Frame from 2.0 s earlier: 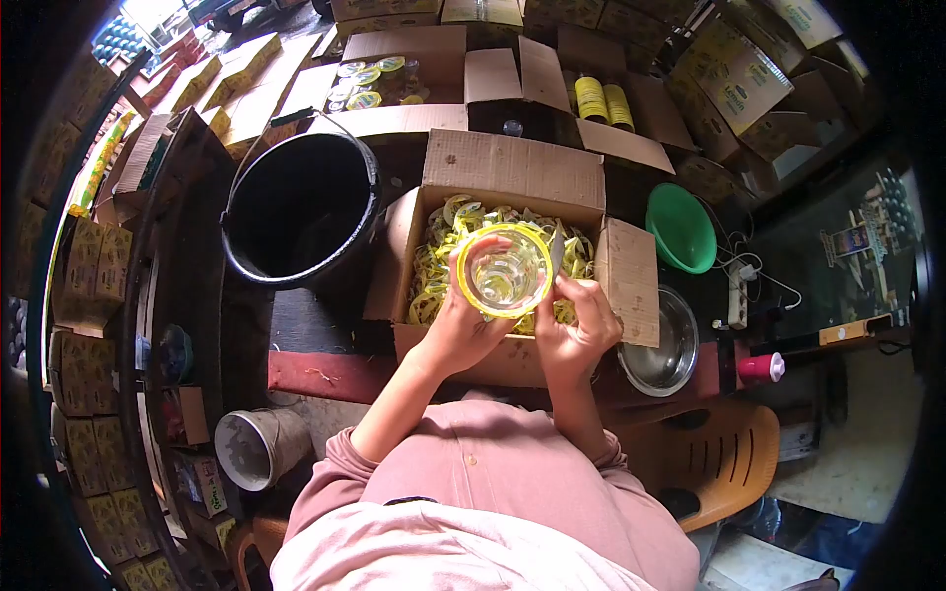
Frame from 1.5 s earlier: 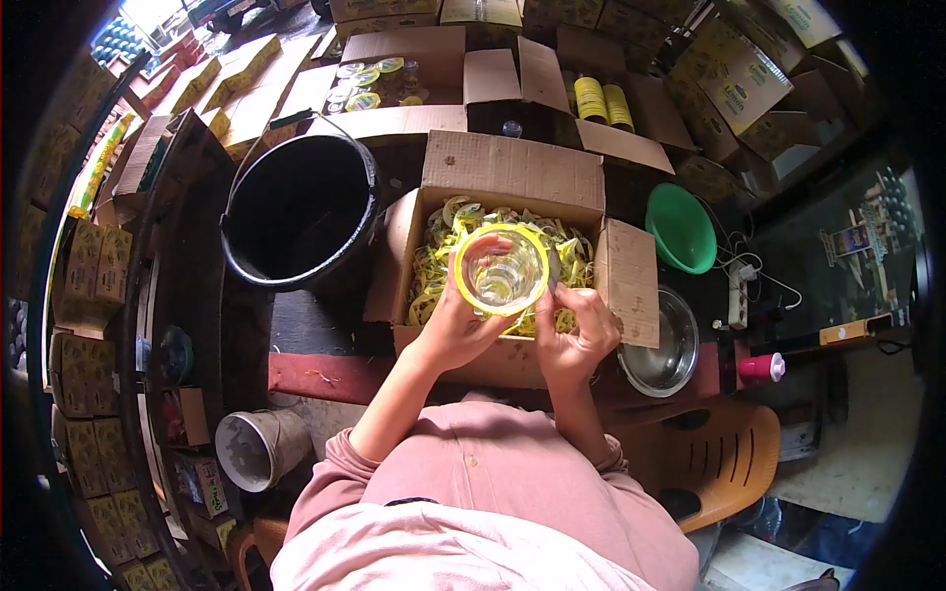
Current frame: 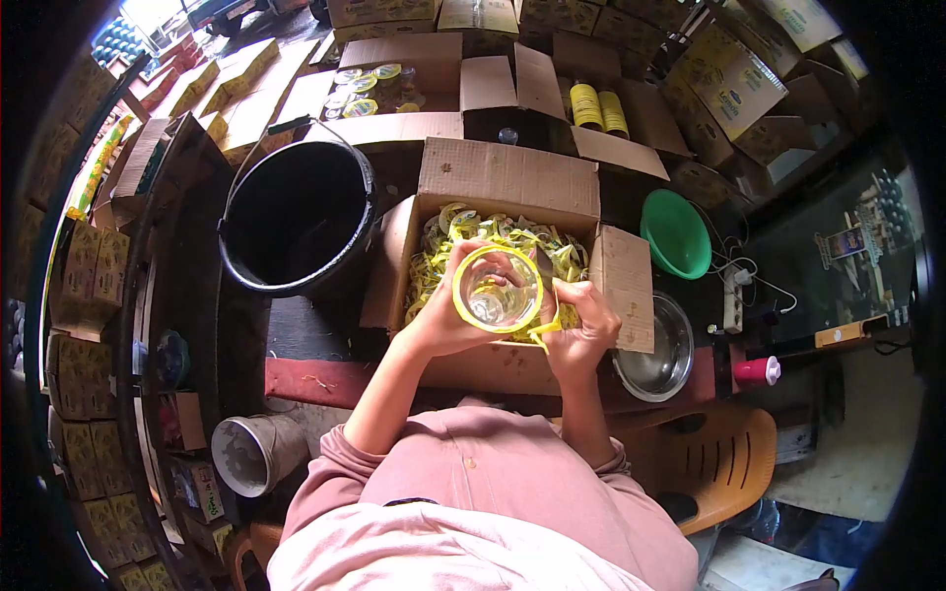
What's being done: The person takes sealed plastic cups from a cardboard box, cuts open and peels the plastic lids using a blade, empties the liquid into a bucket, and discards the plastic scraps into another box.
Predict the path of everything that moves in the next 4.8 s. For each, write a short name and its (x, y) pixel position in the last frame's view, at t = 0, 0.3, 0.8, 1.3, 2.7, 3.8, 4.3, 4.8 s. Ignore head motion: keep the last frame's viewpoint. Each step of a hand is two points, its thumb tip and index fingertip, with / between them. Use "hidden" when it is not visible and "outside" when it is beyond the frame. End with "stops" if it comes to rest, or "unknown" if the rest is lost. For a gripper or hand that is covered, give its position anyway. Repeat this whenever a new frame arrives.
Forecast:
clear plastic cup with yellow rim: (497, 290) (498, 288) (496, 294) (466, 261) (472, 263) (478, 267) (458, 236) (461, 240)
metal cutting blade: (544, 269) (544, 263) (536, 251) (530, 265) (530, 247) (525, 234) (563, 255) (517, 246)
left hand: (521, 327)/(498, 254) (512, 328)/(502, 255) (496, 343)/(502, 238) (479, 306)/(479, 224) (485, 309)/(481, 231) (486, 312)/(489, 242) (472, 278)/(459, 201) (478, 280)/(460, 206)
right hand: (544, 294)/(553, 287) (545, 288)/(553, 280) (536, 281)/(547, 269) (525, 292)/(534, 278) (522, 281)/(529, 273) (518, 275)/(526, 261) (569, 275)/(570, 268) (508, 274)/(516, 268)

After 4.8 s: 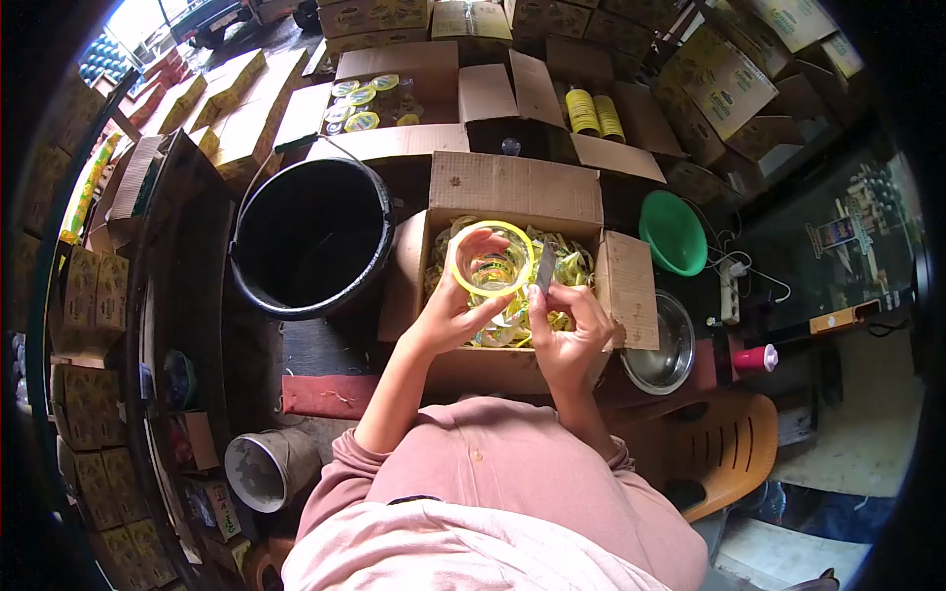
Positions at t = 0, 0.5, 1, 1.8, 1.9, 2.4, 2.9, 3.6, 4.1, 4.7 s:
clear plastic cup with yellow rim: (492, 263) (502, 266) (500, 267) (508, 283) (511, 289) (494, 270) (503, 268) (511, 285) (505, 286) (506, 291)
left hand: (509, 300)/(490, 230) (514, 302)/(493, 238) (516, 302)/(498, 238) (514, 321)/(510, 254) (516, 326)/(517, 260) (514, 302)/(491, 239) (523, 302)/(503, 233) (517, 324)/(515, 255) (529, 324)/(520, 260) (517, 329)/(509, 257)

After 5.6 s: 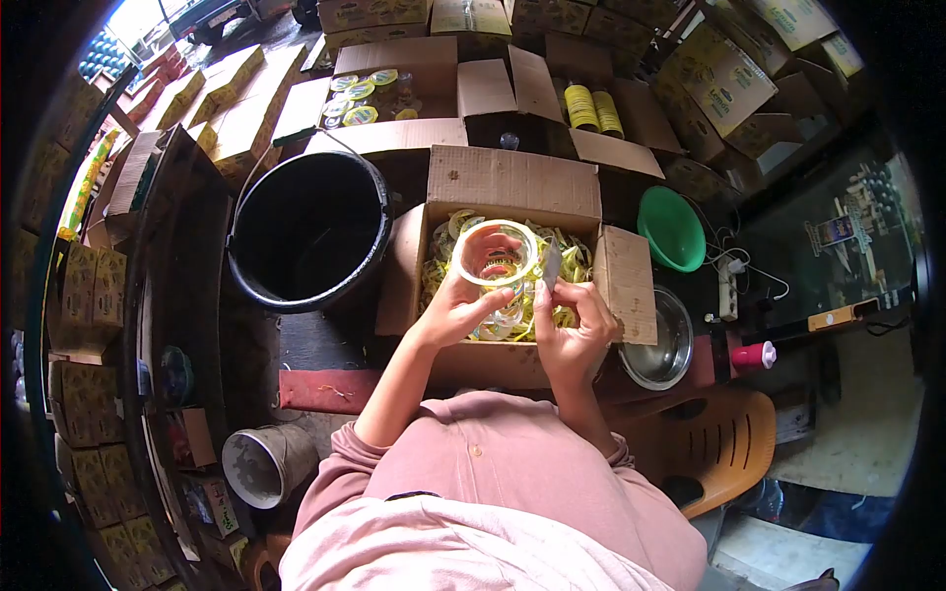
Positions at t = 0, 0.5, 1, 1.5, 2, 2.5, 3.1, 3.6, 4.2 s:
clear plastic cup with yellow rim: (495, 262) (501, 261) (511, 264) (504, 260) (504, 266) (507, 278) (507, 280) (515, 293) (504, 281)
metal cutting blade: (551, 266) (551, 257) (560, 247) (565, 250) (550, 253) (546, 250) (550, 249) (551, 257) (550, 265)
left hand: (514, 294)/(500, 226) (523, 293)/(497, 225) (527, 300)/(498, 230) (517, 289)/(503, 229) (527, 304)/(506, 231) (517, 318)/(513, 243) (521, 321)/(516, 249) (524, 335)/(529, 263) (516, 325)/(516, 249)
right hand: (544, 289)/(550, 288) (541, 284)/(549, 280) (549, 277)/(555, 272) (554, 276)/(563, 278) (546, 283)/(551, 275) (550, 282)/(554, 273) (549, 281)/(554, 269) (549, 285)/(555, 277) (550, 289)/(554, 282)

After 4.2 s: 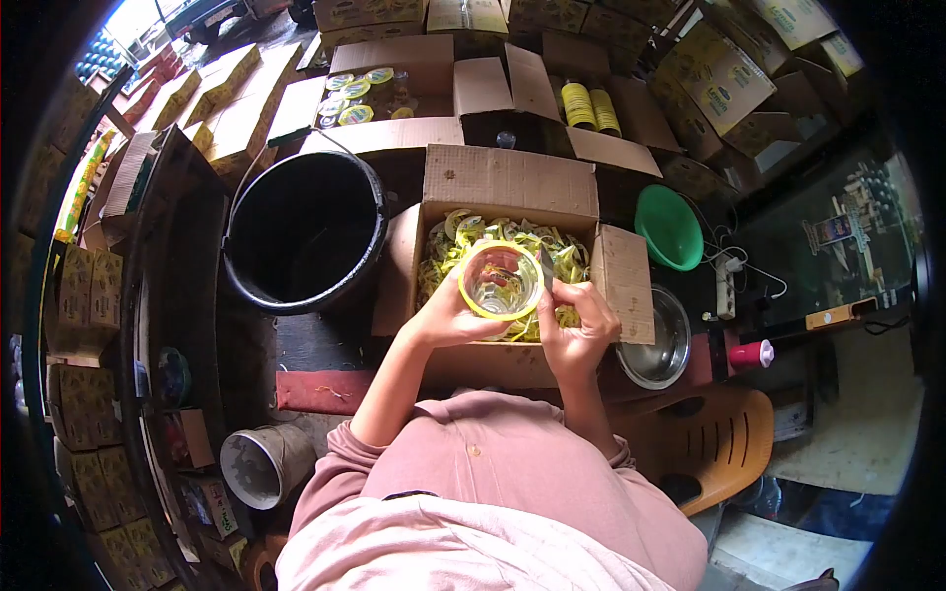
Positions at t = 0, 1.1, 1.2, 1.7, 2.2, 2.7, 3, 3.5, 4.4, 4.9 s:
clear plastic cup with yellow rim: (501, 282) (488, 266) (492, 265) (472, 274) (488, 281) (489, 300) (478, 292) (478, 287) (346, 235) (343, 241)
metal cutting blade: (547, 267) (615, 301) (618, 296) (606, 257) stops
left hand: (513, 327)/(512, 250) (502, 300)/(491, 232) (502, 293)/(494, 230) (461, 275)/(490, 225) (477, 307)/(503, 241) (484, 334)/(509, 274) (474, 328)/(498, 264) (476, 320)/(497, 257) (410, 325)/(404, 278) (292, 263)/(261, 240)
right hand: (547, 291)/(552, 284) (613, 305)/(627, 294) (616, 302)/(629, 290) (604, 264)/(612, 250) (574, 239)/(556, 236) (533, 269)/(534, 277) (551, 259)/(545, 268) (524, 295)/(530, 297) (378, 233)/(362, 195) (379, 254)/(358, 228)

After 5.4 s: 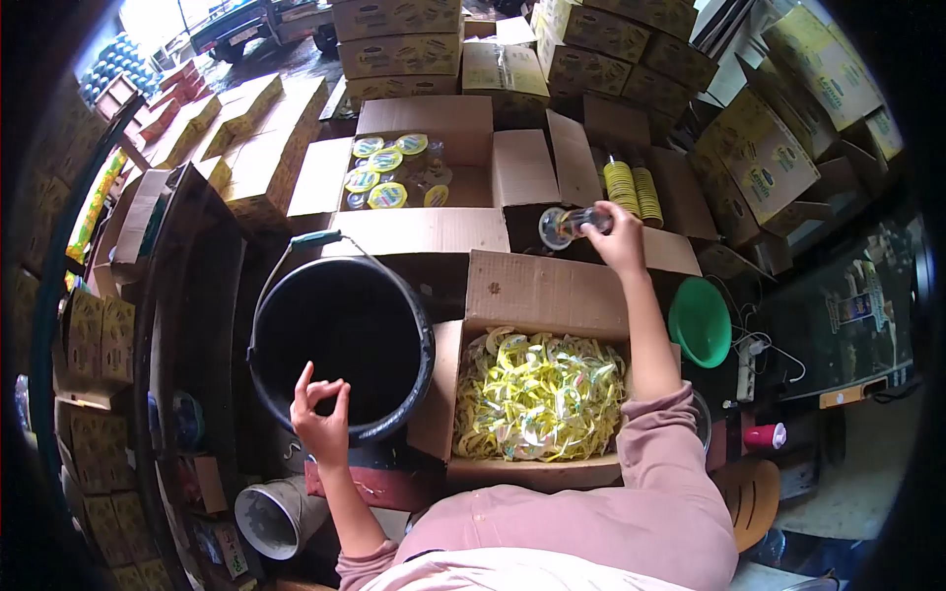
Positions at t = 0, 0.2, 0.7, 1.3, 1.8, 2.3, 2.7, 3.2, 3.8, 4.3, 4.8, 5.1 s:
clear plastic cup with yellow rim: (572, 225) (546, 239) (550, 240) (558, 232) stops
metal cutting blade: (646, 383) (646, 383) (646, 383) (646, 383) (646, 383) (646, 383) (646, 383) (648, 381) (642, 366) (400, 366) (347, 384) (345, 382)
plastic cup with yellow lemon lid: (436, 192) (436, 192) (436, 192) (435, 189) (435, 163) (497, 437) (489, 502) (342, 471) (344, 357) (356, 370) stops
left hand: (343, 389)/(312, 364) (343, 388)/(302, 358) (347, 382)/(313, 354) (344, 383)/(312, 356) (343, 387)/(316, 365) (443, 465)/(399, 410) (505, 526)/(500, 499) (346, 488)/(330, 442) (374, 372)/(351, 353) (379, 385)/(357, 357) stops
right hand: (587, 227)/(597, 205) (555, 240)/(557, 222) (554, 241)/(560, 220) (429, 197)/(449, 175) (428, 173)/(445, 145) (496, 467)/(496, 404) (599, 446)/(610, 432) (648, 389)/(657, 389) (647, 374)/(652, 377) (424, 379)/(424, 358) (379, 400)/(366, 391) (373, 400)/(361, 389)

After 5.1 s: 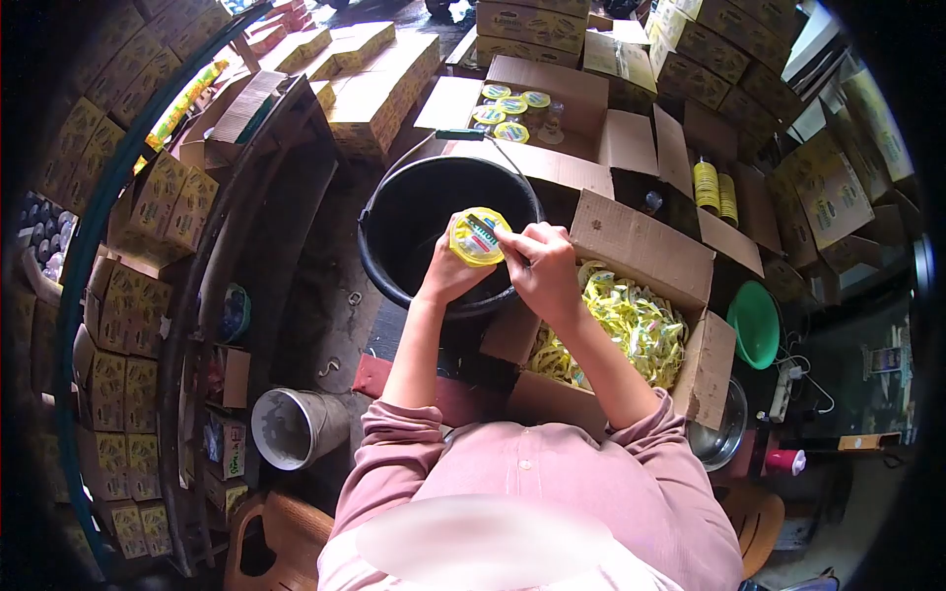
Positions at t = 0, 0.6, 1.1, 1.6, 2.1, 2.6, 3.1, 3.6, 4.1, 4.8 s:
metal cutting blade: (485, 228) (488, 239) (529, 244) (498, 244) (488, 247) (488, 252) (570, 248) (640, 330) (635, 339) (635, 344)
plastic cup with yellow lemon lid: (479, 238) (480, 237) (479, 245) (485, 250) (486, 252) (488, 252) (485, 244) (465, 257) (456, 261) (449, 240)
left hand: (501, 257)/(485, 221) (501, 257)/(484, 221) (498, 267)/(493, 228) (500, 275)/(500, 240) (498, 276)/(500, 241) (503, 275)/(500, 241) (496, 266)/(491, 233) (477, 272)/(473, 234) (469, 275)/(474, 237) (462, 248)/(477, 233)
right hand: (505, 251)/(499, 236) (515, 265)/(509, 259) (562, 261)/(551, 249) (517, 252)/(503, 248) (516, 254)/(503, 254) (516, 252)/(501, 257) (596, 265)/(592, 255) (649, 349)/(657, 336) (645, 358)/(651, 346) (645, 362)/(651, 350)

